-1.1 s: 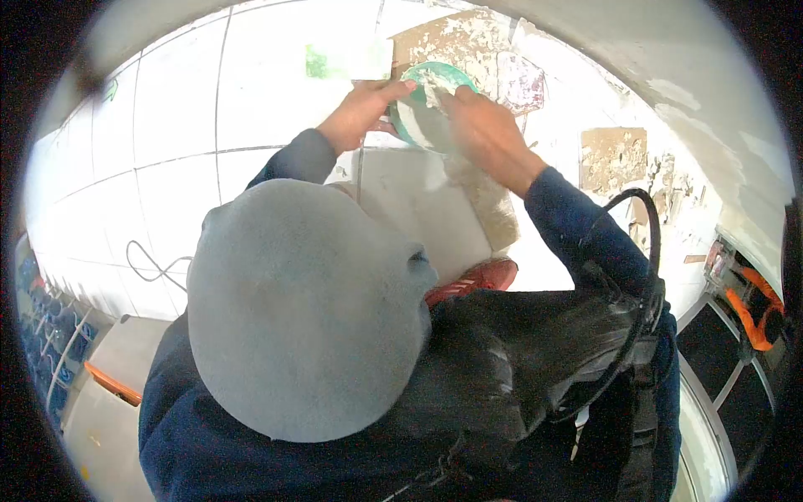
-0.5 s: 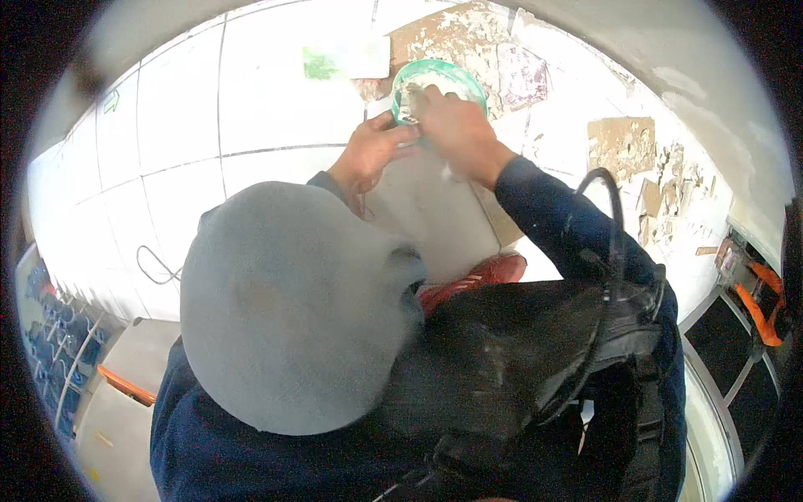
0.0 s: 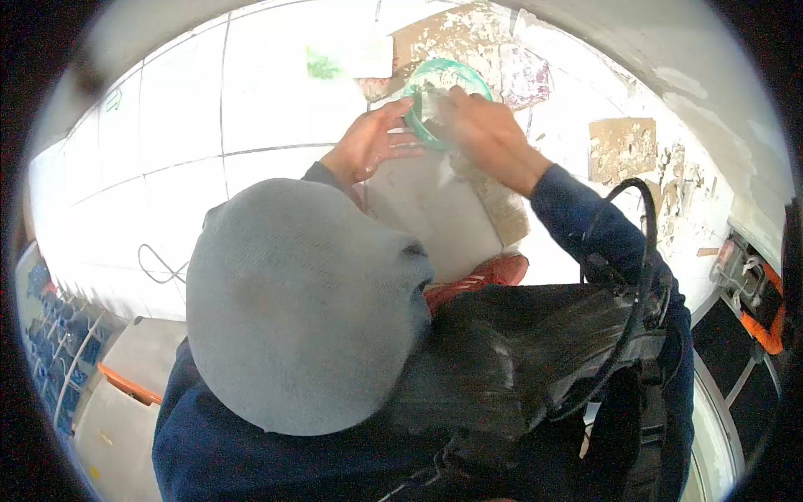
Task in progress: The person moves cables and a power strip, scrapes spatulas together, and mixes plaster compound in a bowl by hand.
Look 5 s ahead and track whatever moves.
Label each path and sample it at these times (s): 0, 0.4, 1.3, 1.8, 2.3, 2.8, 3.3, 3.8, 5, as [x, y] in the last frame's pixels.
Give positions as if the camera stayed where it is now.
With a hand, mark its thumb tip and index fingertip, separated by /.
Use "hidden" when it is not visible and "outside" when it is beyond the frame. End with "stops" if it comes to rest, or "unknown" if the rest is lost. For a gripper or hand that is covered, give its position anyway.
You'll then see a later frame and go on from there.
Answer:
green bowl of plaster: [447, 102] [450, 103] [446, 104] [447, 104] [442, 103] [446, 110] [447, 116] [448, 114] [451, 121]
small metal spatula: [432, 103] [430, 98] [429, 102] [429, 112] [430, 105] [437, 108] [443, 109] [441, 106] [450, 111]
left hand: [409, 105]/[420, 109] [410, 106]/[416, 115] [403, 102]/[415, 109] [407, 109]/[415, 116] [403, 104]/[415, 111] [410, 103]/[409, 111] [417, 117]/[421, 122] [421, 124]/[418, 124] [420, 127]/[417, 119]
right hand: [458, 125]/[458, 114] [443, 118]/[448, 108] [441, 120]/[432, 103] [455, 136]/[447, 124] [453, 128]/[449, 115] [463, 132]/[460, 120] [449, 111]/[462, 98] [460, 113]/[452, 98] [475, 126]/[478, 119]

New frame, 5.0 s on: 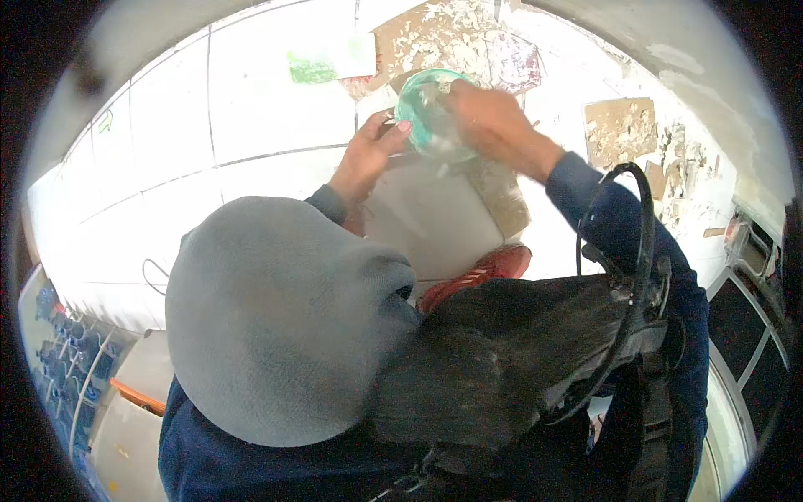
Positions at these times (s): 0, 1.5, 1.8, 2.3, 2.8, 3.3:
green bowl of plaster: [438, 114] [427, 103] [429, 99] [427, 102] stops
small metal spatula: [435, 104] [410, 101] [414, 93] [407, 98] [416, 110] [404, 98]
left hand: [406, 124]/[404, 115] [408, 130]/[409, 120] [409, 126]/[412, 118] [408, 129]/[407, 117] [394, 118]/[395, 115] [390, 121]/[392, 122]
right hand: [462, 118]/[465, 110] [433, 117]/[426, 103] [430, 110]/[426, 96] [423, 111]/[422, 102] [445, 134]/[438, 123] [425, 121]/[416, 98]

